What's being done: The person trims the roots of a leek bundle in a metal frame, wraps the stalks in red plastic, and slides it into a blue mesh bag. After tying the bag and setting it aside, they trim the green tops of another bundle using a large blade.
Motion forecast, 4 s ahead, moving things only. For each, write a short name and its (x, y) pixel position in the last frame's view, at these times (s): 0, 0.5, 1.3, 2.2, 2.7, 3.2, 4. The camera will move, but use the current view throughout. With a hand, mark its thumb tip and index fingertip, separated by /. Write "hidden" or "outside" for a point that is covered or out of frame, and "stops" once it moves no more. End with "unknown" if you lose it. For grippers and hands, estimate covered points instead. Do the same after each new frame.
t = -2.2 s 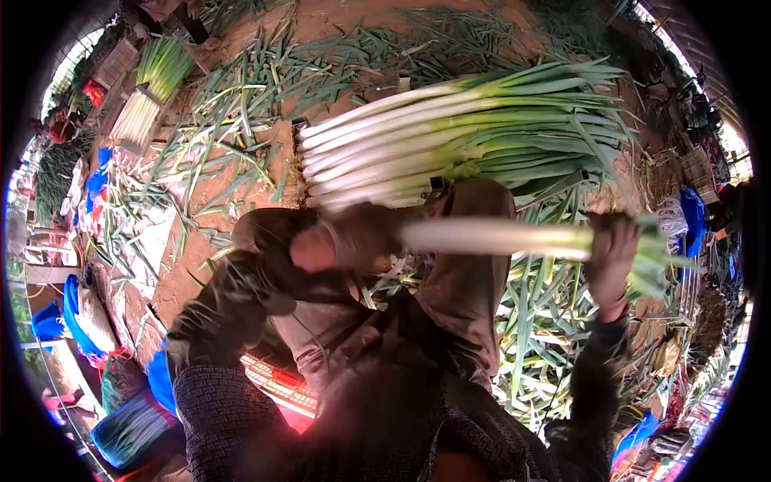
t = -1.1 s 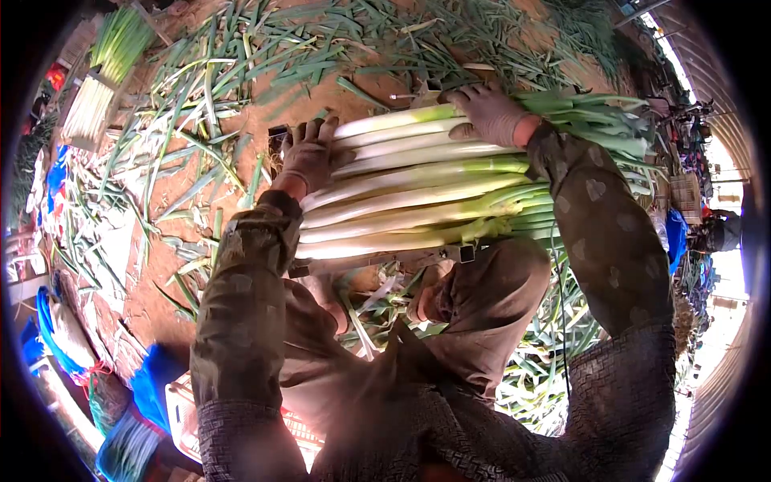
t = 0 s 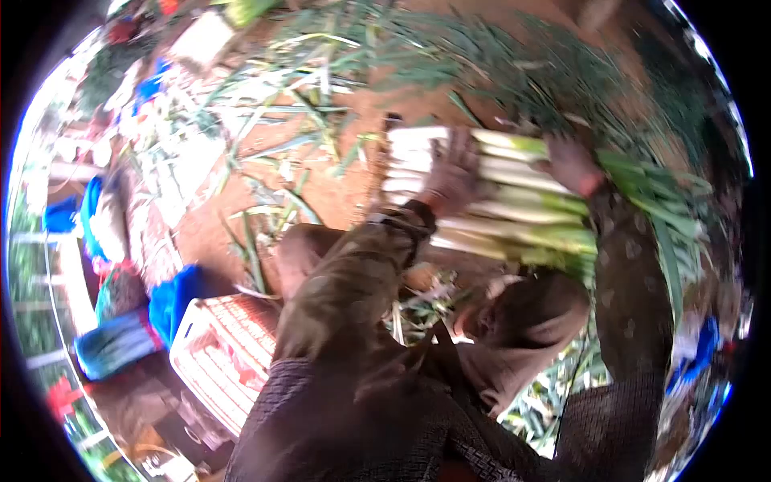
large bundle of leeks: (530, 199) (526, 195) (526, 192) (543, 192) (542, 190) (557, 199) (574, 207)
right hand: (533, 164)/(547, 136) (533, 165)/(553, 138) (533, 162)/(551, 130) (640, 177)/(639, 163) (629, 188)/(635, 148) (636, 216)/(654, 174) (678, 229)/(701, 204)

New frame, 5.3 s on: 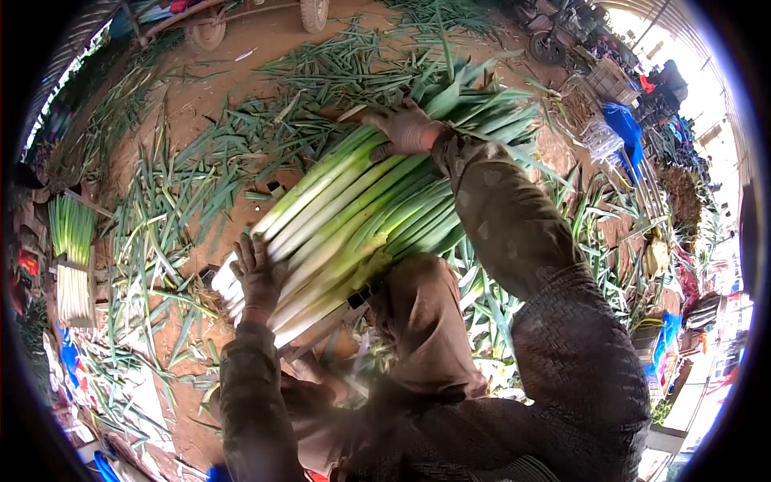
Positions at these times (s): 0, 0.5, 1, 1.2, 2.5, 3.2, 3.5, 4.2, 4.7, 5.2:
large bundle of leeks: (355, 211) (354, 209) (357, 205) (365, 202) (389, 190) (348, 218) (340, 221) (318, 249) (320, 244) (321, 243)
left hand: (284, 266)/(256, 236) (288, 266)/(256, 235) (326, 240)/(294, 203) (325, 238)/(292, 202) (311, 240)/(287, 204) (320, 234)/(293, 200) (324, 239)/(289, 210) (325, 266)/(274, 239) (324, 267)/(274, 240) unknown
right hand: (370, 162)/(364, 116) (367, 156)/(363, 116) (378, 162)/(367, 117) (449, 173)/(417, 123) (380, 201)/(374, 136) (347, 218)/(325, 181) (332, 246)/(315, 186) (334, 249)/(311, 193) stops

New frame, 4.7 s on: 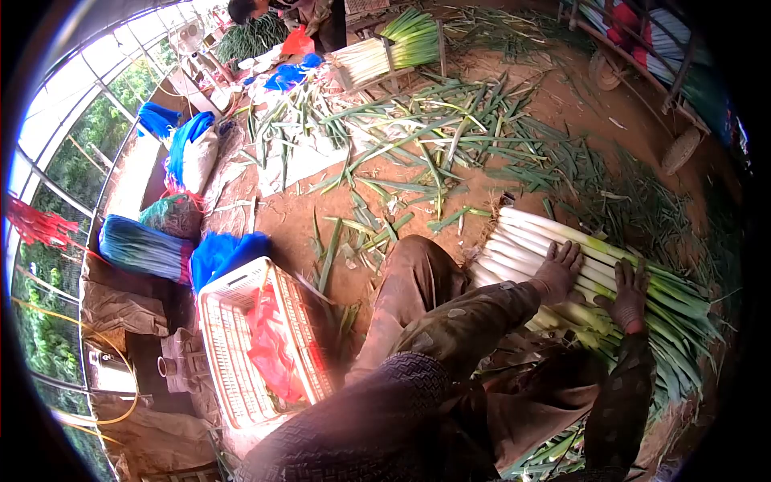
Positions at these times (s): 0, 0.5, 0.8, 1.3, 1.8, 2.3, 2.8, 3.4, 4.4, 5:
large bundle of leeks: (593, 289) (593, 289) (593, 288) (591, 289) (591, 289) (594, 288) (592, 289) (595, 295) (606, 270) (605, 280)

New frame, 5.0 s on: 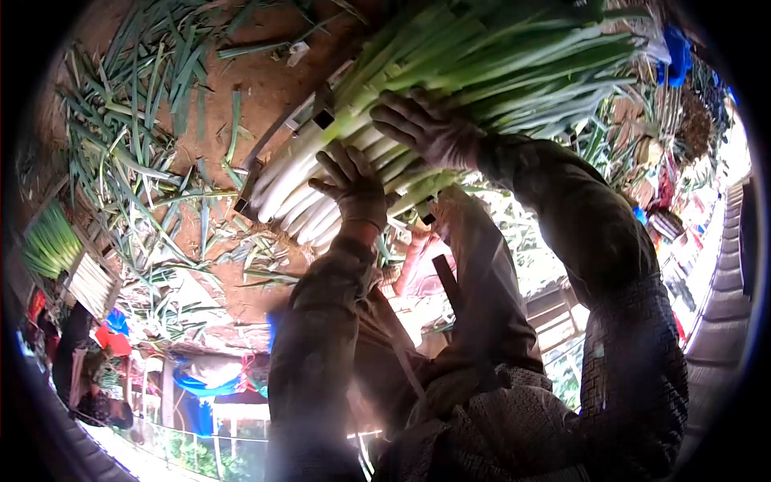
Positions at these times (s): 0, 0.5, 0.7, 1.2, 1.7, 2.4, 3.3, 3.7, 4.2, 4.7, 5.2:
large bundle of leeks: (392, 120) (398, 106) (395, 103) (374, 111) (353, 119) (393, 100) (416, 115) (401, 125) (394, 118) stops
flat metal clamp bar: hidden hidden hidden hidden (441, 208) (365, 146) (333, 93) (342, 110) (339, 103) (337, 99) (337, 92)
left hand: (394, 195)/(346, 148) (381, 191)/(342, 145) (391, 194)/(341, 149) (389, 199)/(352, 163) (372, 190)/(339, 153) (380, 179)/(343, 147) (352, 8)/(321, 23) (334, 30)/(329, 23) (332, 27)/(322, 20) (324, 10)/(309, 27) outside/(305, 20)
right hand: (412, 182)/(377, 123) (422, 174)/(387, 119) (409, 172)/(387, 120) (433, 167)/(421, 158) (452, 193)/(438, 192) (374, 215)/(415, 156) (335, 93)/(345, 54) (370, 86)/(377, 54) (368, 70)/(372, 41) (367, 74)/(371, 45) (358, 66)/(370, 38)

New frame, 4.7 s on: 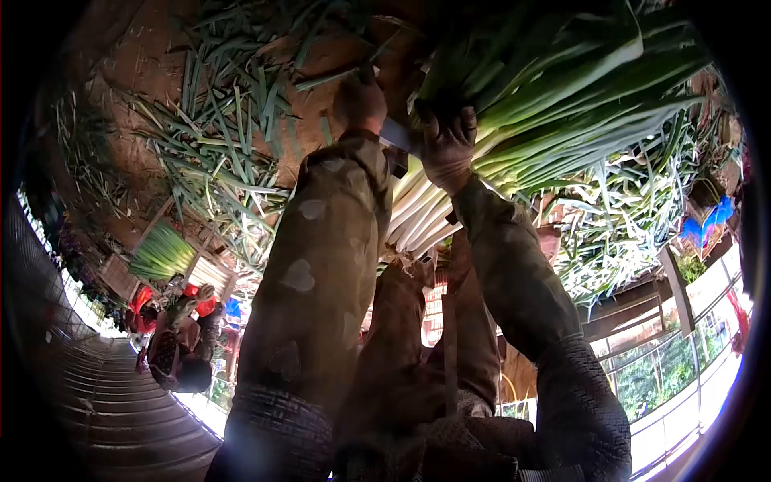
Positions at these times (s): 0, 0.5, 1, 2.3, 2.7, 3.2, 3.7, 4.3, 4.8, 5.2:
large bundle of leeks: (470, 139) (467, 138) (468, 145) (468, 145) (469, 139) (471, 134) (480, 138) (455, 176) (459, 179) (467, 179)
metal bundling frame: (398, 169) (398, 169) (398, 169) (398, 169) (398, 169) (398, 169) (388, 152) (379, 207) (476, 209) (476, 209)
flat metal clamp bar: (410, 139) (408, 131) (438, 158) (446, 162) (442, 148) (447, 145) (456, 159) (442, 201) (456, 208) (456, 208)
left hand: (370, 69)/(365, 82) (364, 56)/(359, 72) (364, 57)/(370, 71) (381, 59)/(380, 78) (366, 85)/(369, 80) (391, 213)/(367, 198) (421, 152)/(416, 109) (390, 210)/(372, 176) (505, 131)/(410, 74) (492, 107)/(421, 62)
right hand: (424, 130)/(420, 105) (415, 121)/(417, 96) (370, 188)/(376, 181) (384, 176)/(388, 167) (429, 230)/(465, 228) (428, 225)/(459, 227) (505, 215)/(514, 210) (492, 229)/(508, 213) (484, 141)/(555, 100) (485, 114)/(542, 80)

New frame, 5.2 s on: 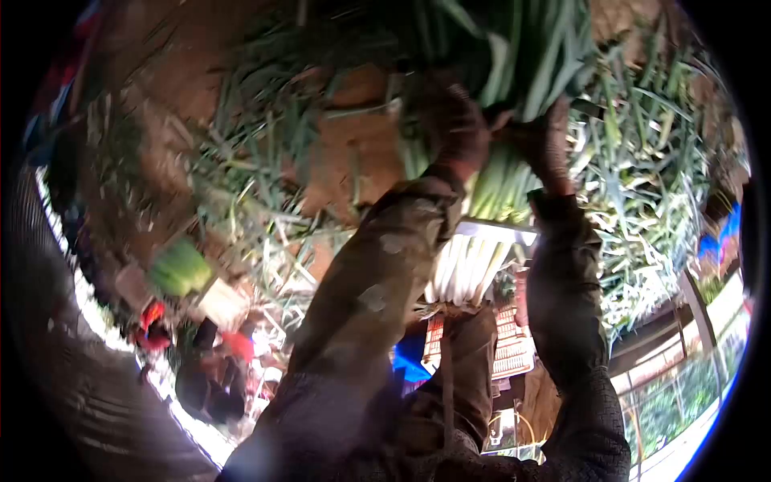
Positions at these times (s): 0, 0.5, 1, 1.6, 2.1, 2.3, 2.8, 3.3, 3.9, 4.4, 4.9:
large bundle of leeks: (488, 193) (498, 182) (476, 199) (477, 210) (495, 221) (491, 207) (491, 190) (485, 182) (482, 172) stops
red plastic bag: hidden hidden hidden hidden (491, 351) (491, 351) (491, 339) (503, 363) (486, 425) (483, 449) (431, 461)
left hand: (508, 121)/(443, 80) (499, 98)/(439, 53) (488, 97)/(422, 48) (451, 283)/(469, 273) (456, 296)/(478, 286) (451, 288)/(473, 274) (443, 278)/(473, 275) (438, 278)/(468, 264) (469, 384)/(468, 364) (470, 435)/(476, 422) (451, 437)/(437, 431)
right hand: (501, 125)/(549, 90) (493, 110)/(559, 84) (596, 202)/(604, 179) (470, 278)/(498, 279) (477, 352)/(479, 348) (463, 361)/(460, 359) (467, 333)/(475, 329) (479, 366)/(483, 368) (473, 433)/(478, 427) (460, 446)/(461, 442) (446, 458)/(449, 449)

